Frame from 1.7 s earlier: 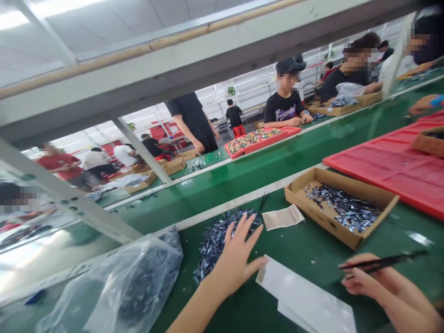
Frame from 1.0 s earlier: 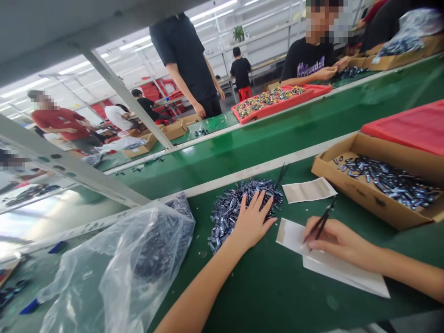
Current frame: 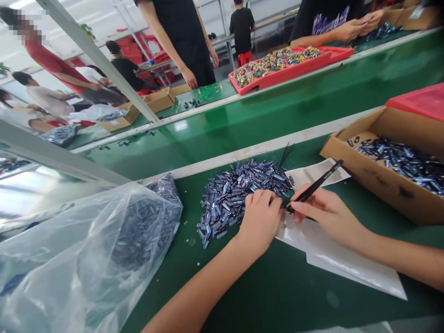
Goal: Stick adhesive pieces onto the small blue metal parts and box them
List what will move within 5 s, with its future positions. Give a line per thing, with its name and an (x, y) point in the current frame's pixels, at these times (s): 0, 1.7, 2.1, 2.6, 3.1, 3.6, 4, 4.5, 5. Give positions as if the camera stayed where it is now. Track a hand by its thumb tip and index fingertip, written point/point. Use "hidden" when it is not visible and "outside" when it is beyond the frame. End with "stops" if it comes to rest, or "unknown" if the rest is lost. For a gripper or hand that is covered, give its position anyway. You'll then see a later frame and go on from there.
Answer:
black tweezers: (314, 188) (310, 191) (301, 196) (302, 192) (305, 193) (304, 192) (304, 192) (314, 193) (315, 194)
left hand: (281, 210)/(280, 208) (295, 234)/(283, 227) (284, 235)/(285, 229) (284, 234)/(285, 227) (282, 234)/(285, 227) (284, 231)/(287, 228) (288, 224)/(293, 228) (297, 235)/(297, 234) (296, 239)/(297, 237)
right hand: (293, 203)/(294, 203) (294, 205)/(295, 208) (286, 212)/(292, 217) (285, 208)/(291, 214) (287, 208)/(293, 214) (286, 209)/(294, 216) (287, 210)/(295, 216) (294, 213)/(297, 218) (293, 216)/(297, 220)

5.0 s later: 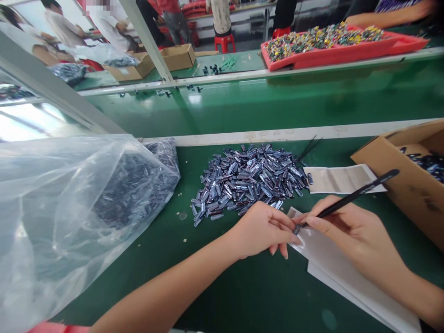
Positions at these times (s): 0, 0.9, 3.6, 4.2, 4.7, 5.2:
black tweezers: (347, 199) (372, 211) (373, 187) (331, 195) (327, 198) (321, 200)
small blue metal part: hidden hidden hidden (279, 204) (283, 213) (288, 222)
right hand: (308, 219)/(311, 224) (319, 229)/(317, 231) (342, 186)/(332, 191) (304, 208)/(306, 211) (300, 210)/(304, 217) (298, 210)/(303, 218)

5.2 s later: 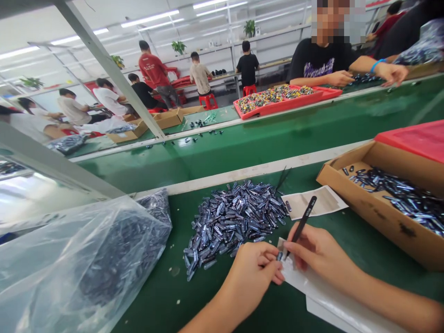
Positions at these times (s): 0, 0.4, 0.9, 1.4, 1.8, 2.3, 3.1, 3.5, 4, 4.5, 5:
black tweezers: (300, 227) (305, 226) (307, 228) (314, 237) (323, 254) (314, 240) (303, 223) stops
small blue metal part: hidden hidden hidden hidden hidden hidden (264, 250) (261, 258) (269, 260) (277, 262) (279, 250)
left hand: (280, 264)/(283, 262) (286, 266)/(288, 265) (292, 268)/(290, 264) (293, 267)/(290, 263) (291, 261)/(288, 264) (409, 147)/(421, 131) (252, 244)/(264, 250) (260, 258)/(266, 258) (263, 261)/(267, 269) (277, 269)/(281, 268) (278, 258)/(282, 244)
right hand: (284, 241)/(290, 248) (286, 241)/(291, 248) (286, 242)/(291, 251) (292, 250)/(292, 257) (307, 258)/(302, 254) (295, 236)/(294, 243) (283, 241)/(288, 246) (284, 240)/(287, 245) (282, 241)/(288, 249) stops

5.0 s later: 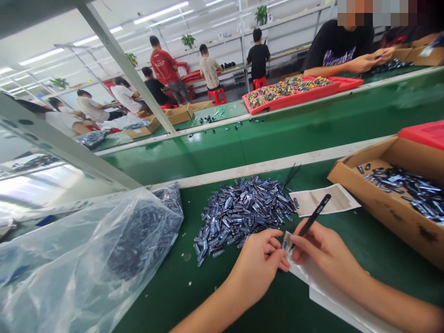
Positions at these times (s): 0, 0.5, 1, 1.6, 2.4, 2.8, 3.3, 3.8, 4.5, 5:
black tweezers: (310, 222) (323, 216) (316, 221) (319, 225) (328, 218) (328, 215) (318, 217) (317, 219) stops
left hand: (284, 252)/(288, 239) (290, 252)/(293, 249) (292, 255)/(295, 252) (294, 255)/(295, 251) (320, 199)/(324, 198) (321, 186)/(336, 186) (258, 233)/(261, 237) (259, 241)/(258, 242) (259, 247)/(259, 249) (251, 247)/(257, 249)
right hand: (289, 235)/(295, 244) (300, 229)/(303, 238) (294, 234)/(297, 242) (293, 236)/(293, 243) (301, 227)/(300, 226) (301, 225)/(300, 221) (293, 227)/(295, 226) (292, 230)/(294, 228) (290, 234)/(291, 231) (290, 234)/(289, 231)

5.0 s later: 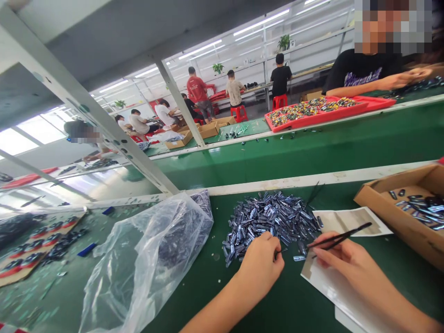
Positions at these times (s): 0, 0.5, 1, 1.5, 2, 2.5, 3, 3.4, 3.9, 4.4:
black tweezers: (340, 238) (340, 239) (332, 242) (329, 243) (337, 241) (339, 241) (346, 259) (364, 248) (354, 238) (333, 245)
small blue metal part: (299, 258) (299, 258) (298, 267) (307, 273) (311, 268) (312, 269) (312, 266) (312, 256) hidden hidden
left hand: (276, 255)/(281, 258) (283, 256)/(288, 246) (298, 271)/(305, 267) (309, 281)/(309, 285) (318, 275)/(313, 274) (320, 276)/(315, 277) (324, 270)/(321, 272) (315, 258)/(313, 263) (387, 204)/(392, 207) (298, 256)/(301, 260)
right hand: (315, 247)/(314, 246) (318, 250)/(318, 251) (313, 254)/(319, 260) (310, 256)/(317, 265) (316, 252)/(324, 260) (316, 252)/(323, 263) (324, 262)/(320, 268) (333, 248)/(329, 247) (327, 245)/(330, 256) (313, 257)/(318, 265)

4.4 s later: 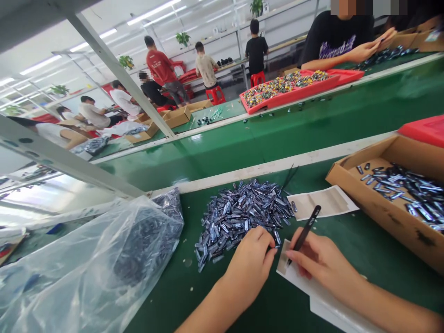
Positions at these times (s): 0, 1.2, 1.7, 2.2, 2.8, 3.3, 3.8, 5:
black tweezers: (305, 234) (309, 239) (310, 242) (311, 243) (348, 258) (323, 246) (306, 238) (299, 244)
left hand: (272, 249)/(276, 253) (293, 289)/(292, 287) (294, 289)/(294, 287) (296, 291)/(294, 289) (288, 276)/(290, 283) unknown
right hand: (286, 251)/(290, 257) (289, 255)/(294, 262) (288, 258)/(291, 266) (289, 259)/(291, 268) (309, 263)/(308, 259) (299, 244)/(300, 251) (288, 255)/(295, 259) (282, 266)/(284, 270)

